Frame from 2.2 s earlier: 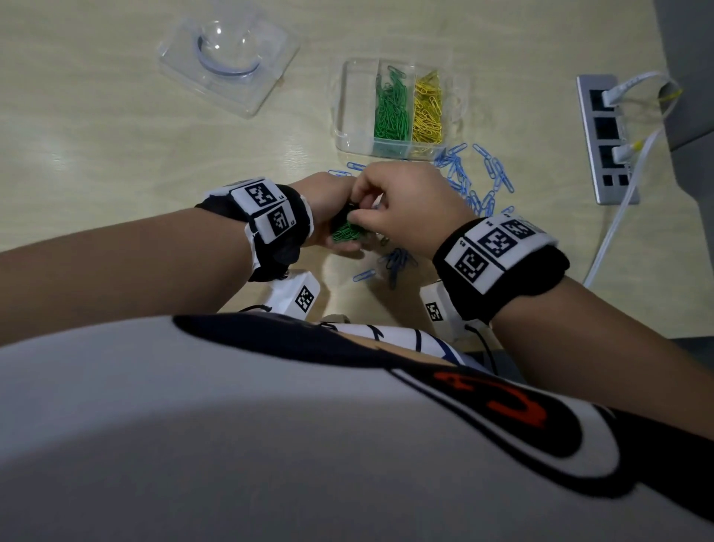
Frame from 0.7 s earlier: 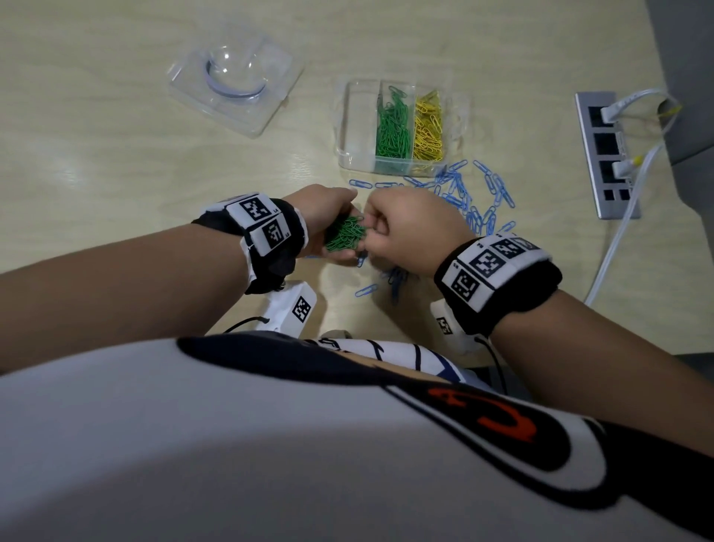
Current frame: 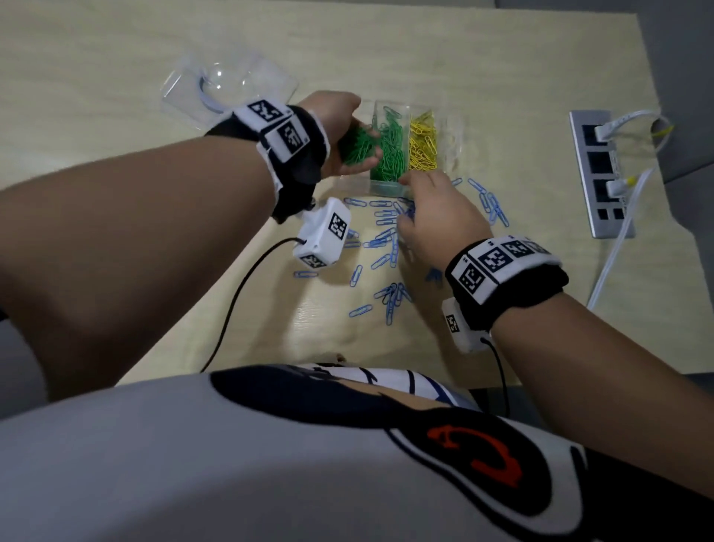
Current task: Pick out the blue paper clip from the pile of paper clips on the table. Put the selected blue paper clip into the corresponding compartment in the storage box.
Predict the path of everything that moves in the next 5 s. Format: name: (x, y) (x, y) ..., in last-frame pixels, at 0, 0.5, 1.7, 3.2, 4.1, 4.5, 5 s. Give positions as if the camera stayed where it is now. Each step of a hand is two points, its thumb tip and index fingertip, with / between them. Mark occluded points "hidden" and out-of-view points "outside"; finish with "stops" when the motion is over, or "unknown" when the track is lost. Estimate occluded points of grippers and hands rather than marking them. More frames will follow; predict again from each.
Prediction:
clear compartment storage box: (390, 145) (390, 145) (390, 145) (390, 145) (356, 132) (374, 143) (385, 148)
bunch of green paper clips: (358, 145) (380, 143) hidden hidden hidden hidden hidden
pile of blue paper clips: (387, 231) (387, 231) (387, 231) (387, 233) (390, 250) stops
left hand: (356, 100)/(375, 132) (381, 97)/(372, 130) (327, 186)/(332, 151) (299, 161)/(323, 138) (317, 145)/(298, 106) (341, 170)/(320, 137) (334, 209)/(330, 202)
right hand: (404, 209)/(402, 174) (407, 215)/(406, 179) (492, 250)/(499, 234) (383, 249)/(397, 205) (419, 170)/(420, 162) (367, 165)/(361, 156) (428, 150)/(398, 137)

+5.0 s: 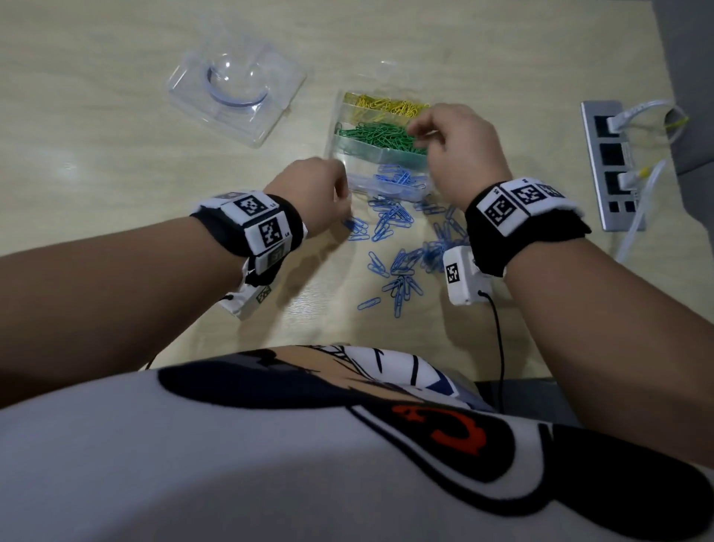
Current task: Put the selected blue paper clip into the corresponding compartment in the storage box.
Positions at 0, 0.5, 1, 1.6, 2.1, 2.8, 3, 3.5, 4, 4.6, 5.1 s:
pile of blue paper clips: (402, 244) (409, 243) (413, 233) (400, 235) (400, 235) (395, 242) (390, 237) (397, 240) (397, 233) (388, 223) (387, 215)
left hand: (344, 201)/(339, 194) (386, 260)/(380, 201) (385, 256)/(387, 214) (386, 158)/(396, 155) (376, 205)/(378, 184) (346, 263)/(349, 225) (347, 265)/(353, 223) (357, 254)/(367, 209) (367, 282)/(372, 196) (372, 223)/(370, 213) (380, 152)/(383, 144)
right hand: (439, 141)/(409, 129) (432, 224)/(433, 204) (416, 245)/(424, 220) (427, 170)/(420, 158) (470, 188)/(460, 181) (399, 296)/(424, 293) (398, 292)/(411, 289) (433, 260)/(436, 242) (399, 258)/(428, 213) (394, 227)/(399, 222) (414, 152)/(413, 135)

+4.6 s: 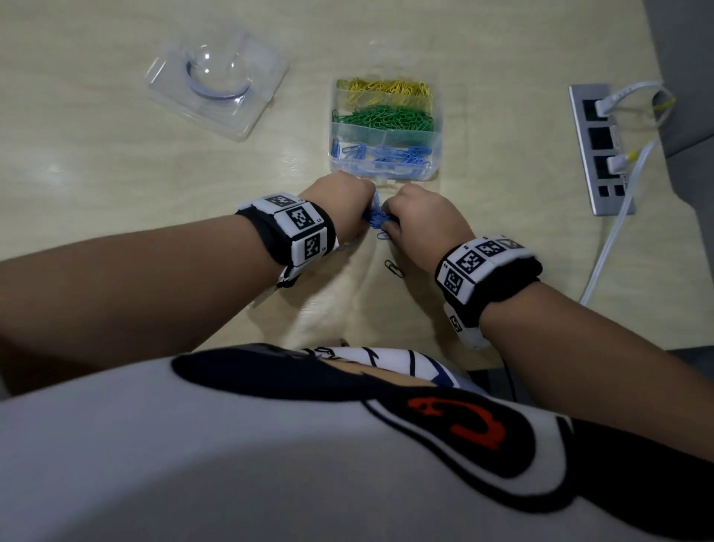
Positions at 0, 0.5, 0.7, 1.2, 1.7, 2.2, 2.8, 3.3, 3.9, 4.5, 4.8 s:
pile of blue paper clips: (378, 215) (377, 207) (377, 207) (377, 207) (375, 214) (375, 216) (382, 167) (368, 134) stops
dark green paper clip: (394, 268) (394, 268) (394, 268) (394, 268) (394, 268) (394, 268) (394, 268) (394, 268) (395, 241) (389, 214) (397, 148)
left hand: (362, 216)/(360, 205) (367, 143)/(370, 134) (367, 150)/(376, 124) (340, 249)/(326, 196) (344, 252)/(331, 196) (359, 246)/(351, 202) (355, 159)/(363, 163) (350, 165)/(363, 143) (353, 241)/(342, 227) (360, 195)/(349, 190) (358, 189)/(349, 185)
right hand: (385, 219)/(389, 214) (401, 141)/(400, 124) (411, 142)/(404, 121) (433, 220)/(426, 202) (416, 228)/(414, 200) (371, 234)/(376, 196) (386, 173)/(381, 167) (396, 164)/(386, 147) (396, 247)/(409, 245) (390, 217)/(404, 212) (397, 159)/(399, 158)

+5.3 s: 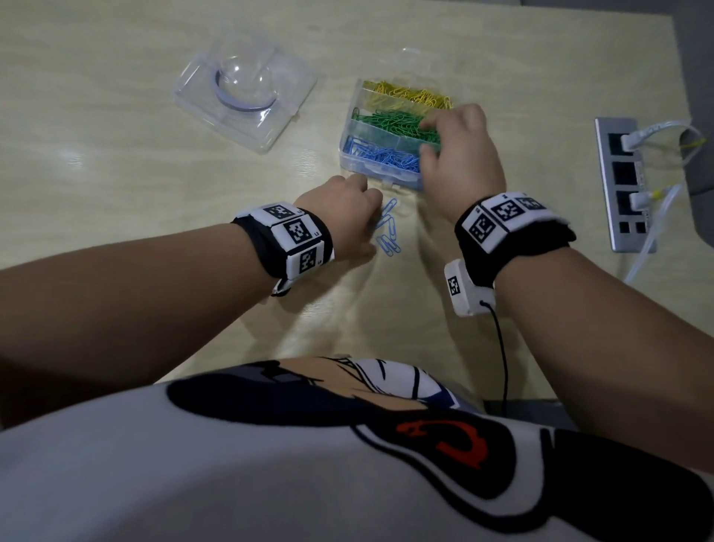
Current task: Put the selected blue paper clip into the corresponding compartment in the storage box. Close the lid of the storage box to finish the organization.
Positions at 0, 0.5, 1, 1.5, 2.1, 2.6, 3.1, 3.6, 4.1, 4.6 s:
clear compartment storage box: (397, 132) (397, 132) (397, 132) (397, 132) (397, 132) (397, 132) (397, 132) (404, 138) (414, 150) (415, 172)
clear box lid with handle: (245, 91) (245, 91) (245, 91) (245, 91) (245, 91) (245, 91) (245, 91) (244, 85) (285, 112) (293, 119)
left hand: (371, 246)/(368, 216) (353, 228)/(339, 191) (375, 216)/(362, 210) (363, 141)/(381, 119) (367, 215)/(372, 206) (363, 220)/(347, 214) (375, 157)/(372, 153) (304, 131)/(297, 98) (284, 159)/(286, 139) (319, 168)/(290, 134)
right hand: (427, 142)/(421, 126) (389, 237)/(380, 221) (405, 223)/(402, 220) (419, 147)/(413, 132) (362, 254)/(374, 218) (394, 247)/(401, 235) (423, 162)/(422, 160) (426, 177)/(420, 170) (439, 200)/(424, 192) (392, 222)/(393, 217)

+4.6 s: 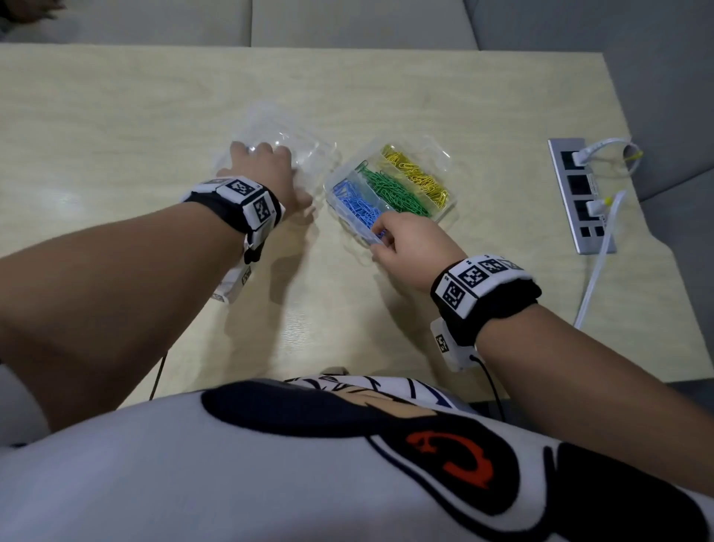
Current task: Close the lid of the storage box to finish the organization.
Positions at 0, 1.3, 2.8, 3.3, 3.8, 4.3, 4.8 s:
clear compartment storage box: (390, 193) (408, 211) (464, 164) (456, 189) (398, 217) stops
clear box lid with handle: (279, 154) (403, 200) (350, 98) (354, 79) (371, 125) (401, 203) (402, 206)
left hand: (305, 195)/(277, 167) (331, 182)/(331, 173) (279, 122)/(276, 114) (279, 105)/(281, 98) (297, 132)/(294, 120) (333, 170)/(341, 159) (334, 182)/(329, 173)
right hand: (374, 239)/(374, 235) (461, 187)/(448, 185) (481, 195)/(477, 192) (462, 226)/(461, 221) (463, 228)/(456, 227) (479, 216)/(473, 207) (457, 206)/(456, 195)

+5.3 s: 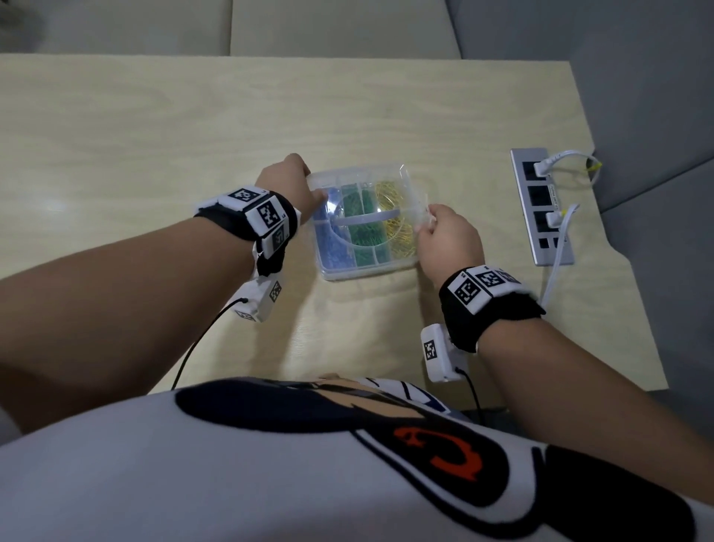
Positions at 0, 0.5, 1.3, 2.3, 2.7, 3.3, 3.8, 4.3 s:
left hand: (324, 189)/(305, 175) (342, 200)/(320, 184) (343, 187)/(319, 172) (387, 254)/(390, 190) (386, 253)/(396, 192) (382, 253)/(385, 193) (384, 255)/(395, 197) (346, 226)/(343, 161)

